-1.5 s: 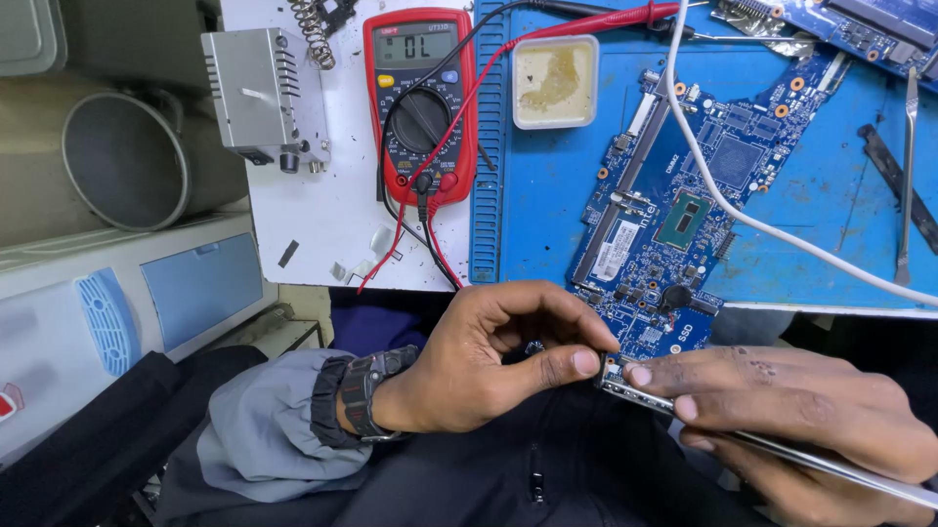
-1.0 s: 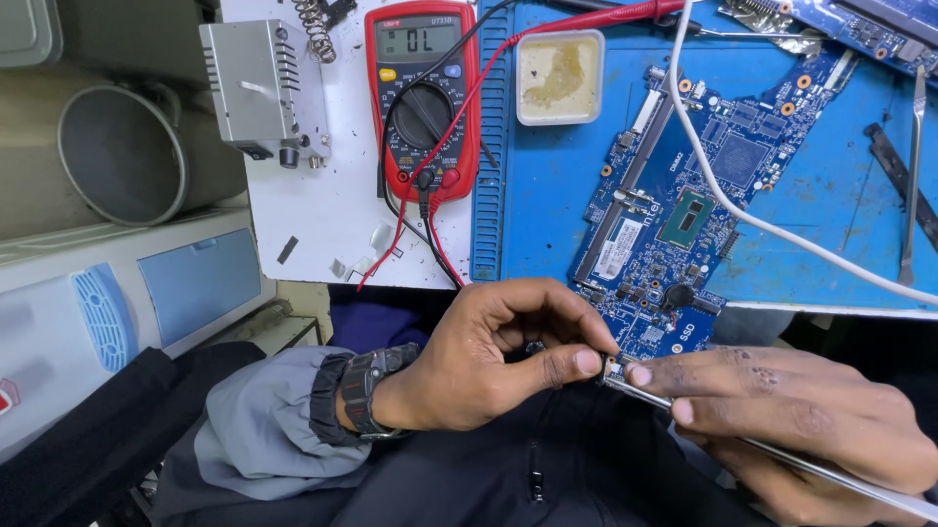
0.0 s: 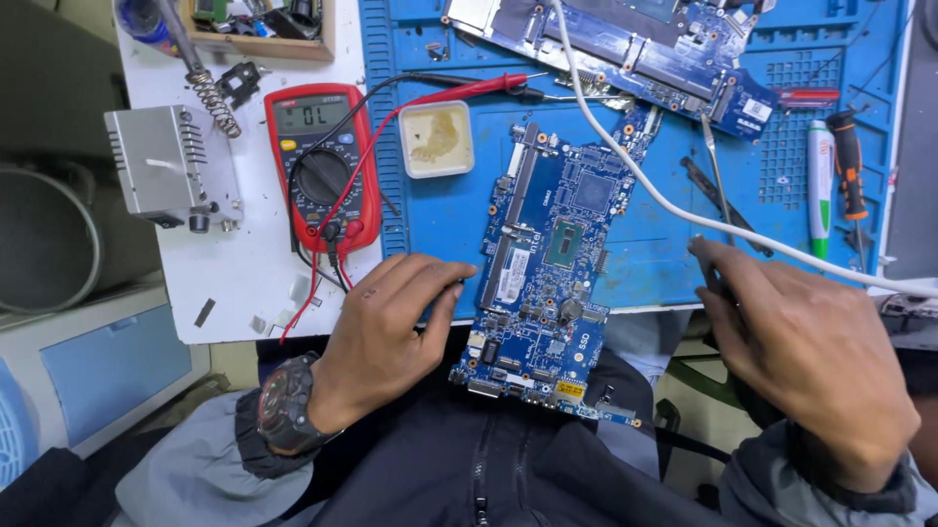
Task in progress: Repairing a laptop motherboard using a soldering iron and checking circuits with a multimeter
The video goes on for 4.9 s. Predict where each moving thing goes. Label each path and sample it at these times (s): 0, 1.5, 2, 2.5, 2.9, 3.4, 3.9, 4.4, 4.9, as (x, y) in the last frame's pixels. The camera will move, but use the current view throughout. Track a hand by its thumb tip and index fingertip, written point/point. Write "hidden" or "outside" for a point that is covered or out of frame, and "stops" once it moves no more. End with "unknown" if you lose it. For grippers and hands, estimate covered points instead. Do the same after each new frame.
metal tweezers: (709, 275) (701, 243) stops
right hand: (706, 297)/(704, 249) (726, 163)/(712, 151) (709, 165)/(710, 158) (721, 174)/(718, 164) (725, 162)/(723, 159) (744, 198)/(734, 172) (569, 359)/(547, 330) (271, 387)/(259, 373) (223, 362)/(253, 360)

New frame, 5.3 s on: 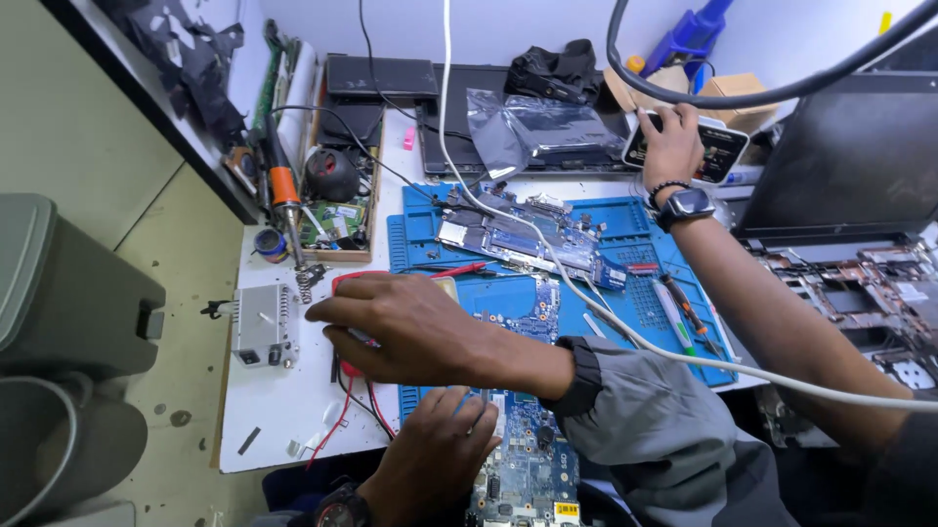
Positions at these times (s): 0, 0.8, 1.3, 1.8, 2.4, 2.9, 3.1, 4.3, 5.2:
orange and black soldering iron: (283, 184) (282, 187) (280, 191) (287, 201) (303, 182) (447, 295) (495, 336) (461, 332) (586, 349)
left hand: (495, 448)/(491, 410) (486, 436)/(474, 430) (499, 440)/(480, 440) (504, 439)/(497, 414) (503, 435)/(499, 411) (521, 455)/(517, 424) (535, 476)/(535, 453) (585, 471)/(581, 456) (468, 367)/(471, 341)
right hand: (332, 330)/(314, 319) (272, 177)/(294, 184) (275, 178)/(291, 141) (280, 176)/(295, 168) (306, 168)/(319, 165) (458, 302)/(460, 279) (508, 348)/(491, 314) (860, 382)/(862, 369) (590, 346)/(582, 327)

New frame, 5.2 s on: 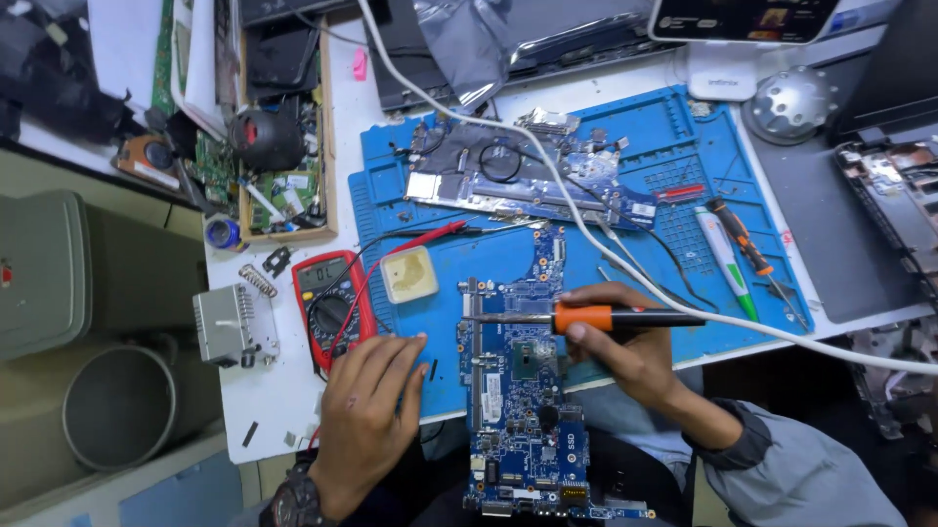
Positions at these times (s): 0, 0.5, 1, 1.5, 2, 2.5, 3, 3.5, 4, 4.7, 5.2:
orange and black soldering iron: (583, 318) (587, 336) (570, 347) (572, 346) (555, 347) (564, 352) (540, 366) (531, 375) (528, 379) (525, 381) (533, 376)
small black strip: (434, 370) hidden hidden hidden (403, 394) (413, 371) (422, 372) stops
left hand: (425, 367)/(424, 338) (400, 379)/(424, 343) (394, 387)/(416, 355) (404, 379)/(404, 376) (377, 404)/(367, 387) (394, 376)/(392, 357) (394, 370)/(406, 363) (390, 375)/(405, 371) stops
right hand: (572, 331)/(565, 303) (575, 344)/(577, 320) (557, 353)/(559, 327) (560, 353)/(563, 330) (558, 355)/(547, 334) (561, 356)/(552, 337) (531, 365)/(531, 349) (527, 380)/(523, 362) (524, 384)/(519, 364) (522, 387)/(517, 365) (531, 382)/(525, 359)

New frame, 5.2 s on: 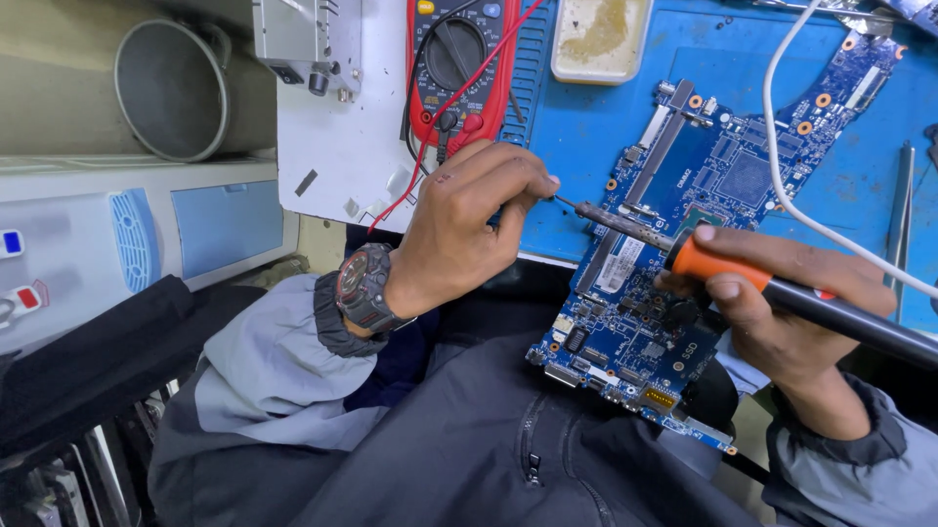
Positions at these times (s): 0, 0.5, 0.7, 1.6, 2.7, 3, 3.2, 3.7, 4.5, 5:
orange and black soldering iron: (721, 268) (719, 269) (719, 267) (727, 259) (729, 259) (729, 261) (731, 266) (730, 264) (703, 275) (697, 274)
small black strip: (551, 198) (550, 197) (551, 196) (548, 198) (550, 235) (547, 223) (545, 223) (547, 206) stops
left hand: (526, 185)/(550, 190) (528, 185)/(550, 190) (527, 186)/(549, 189) (539, 190)/(561, 181) (539, 232)/(550, 215) (540, 219)/(567, 203) (527, 219)/(548, 216) (527, 213)/(543, 217) (520, 196)/(540, 197) (521, 197)/(541, 194)
right hand: (719, 276)/(713, 239) (715, 277)/(709, 241) (717, 277)/(711, 239) (727, 266)/(720, 227) (725, 261)/(719, 231) (726, 264)/(720, 232) (729, 263)/(721, 231) (721, 264)/(717, 229) (693, 287)/(692, 251) (682, 292)/(686, 252)

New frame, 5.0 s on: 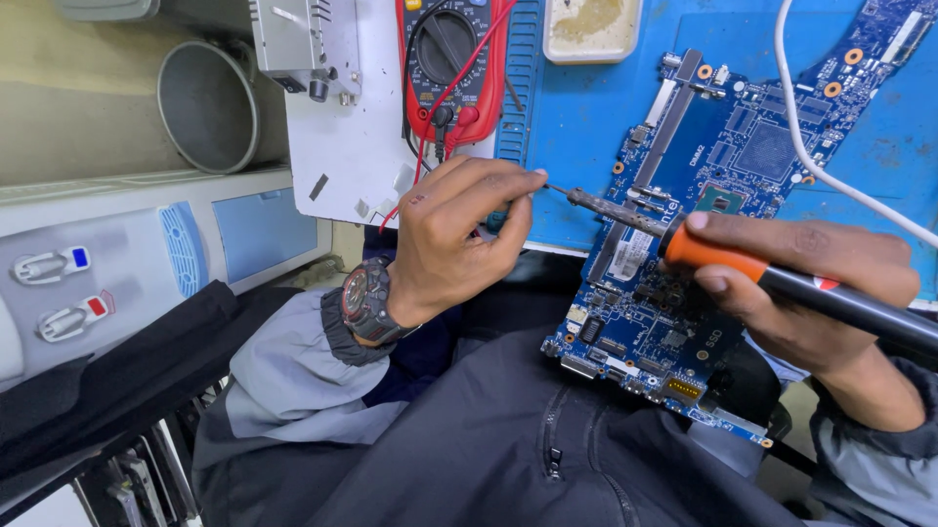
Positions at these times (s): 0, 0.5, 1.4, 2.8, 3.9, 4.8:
orange and black soldering iron: (715, 255) (714, 255) (717, 256) (721, 249) (723, 246) (682, 261)
left hand: (521, 185)/(541, 181) (519, 185)/(540, 183) (520, 183)/(539, 182) (517, 185)/(539, 183) (528, 194)/(543, 203) (512, 185)/(531, 191)
right hand: (699, 274)/(702, 232) (700, 272)/(700, 230) (701, 268)/(701, 230) (711, 261)/(711, 222) (718, 268)/(714, 220) (669, 270)/(658, 247)

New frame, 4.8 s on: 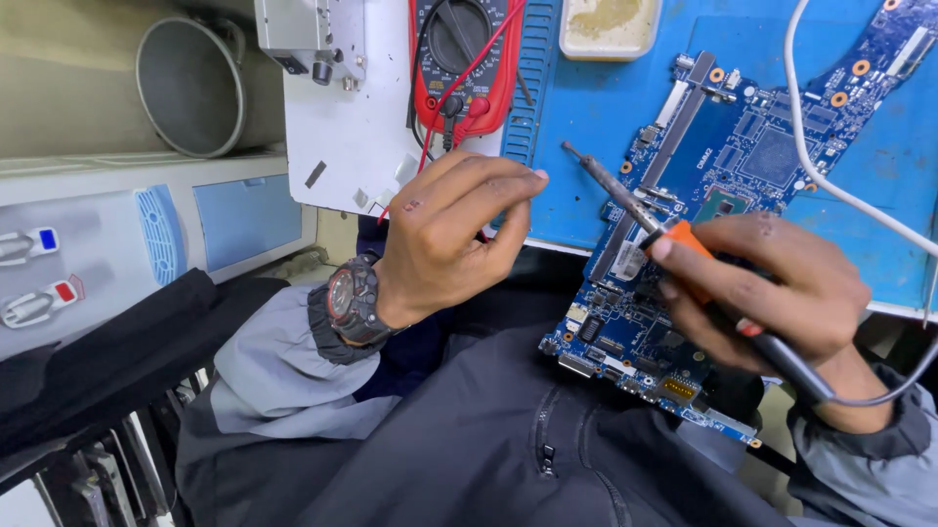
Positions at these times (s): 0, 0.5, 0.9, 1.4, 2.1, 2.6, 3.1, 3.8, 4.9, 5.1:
orange and black soldering iron: (686, 261) (727, 256) (740, 254) (750, 264) (791, 263) (668, 243) (686, 244) (736, 234) (817, 239) (780, 261)
small black strip: hidden (562, 245) (577, 324) (529, 322) (548, 173) hidden hidden hidden hidden hidden
left hand: (519, 179)/(539, 186) (537, 232)/(547, 227) (533, 314)/(547, 310) (495, 324)/(518, 313) (525, 178)/(539, 168) (556, 263)/(564, 255) (556, 271)/(558, 264) (548, 278)/(558, 274) (513, 198)/(530, 191) (517, 190)/(537, 188)
right hand: (672, 270)/(663, 246) (712, 276)/(704, 226) (726, 272)/(718, 222) (743, 277)/(728, 231) (794, 268)/(769, 228) (662, 272)/(656, 228) (673, 263)/(673, 234) (722, 234)/(766, 215) (792, 254)/(809, 206) (749, 279)/(759, 241)

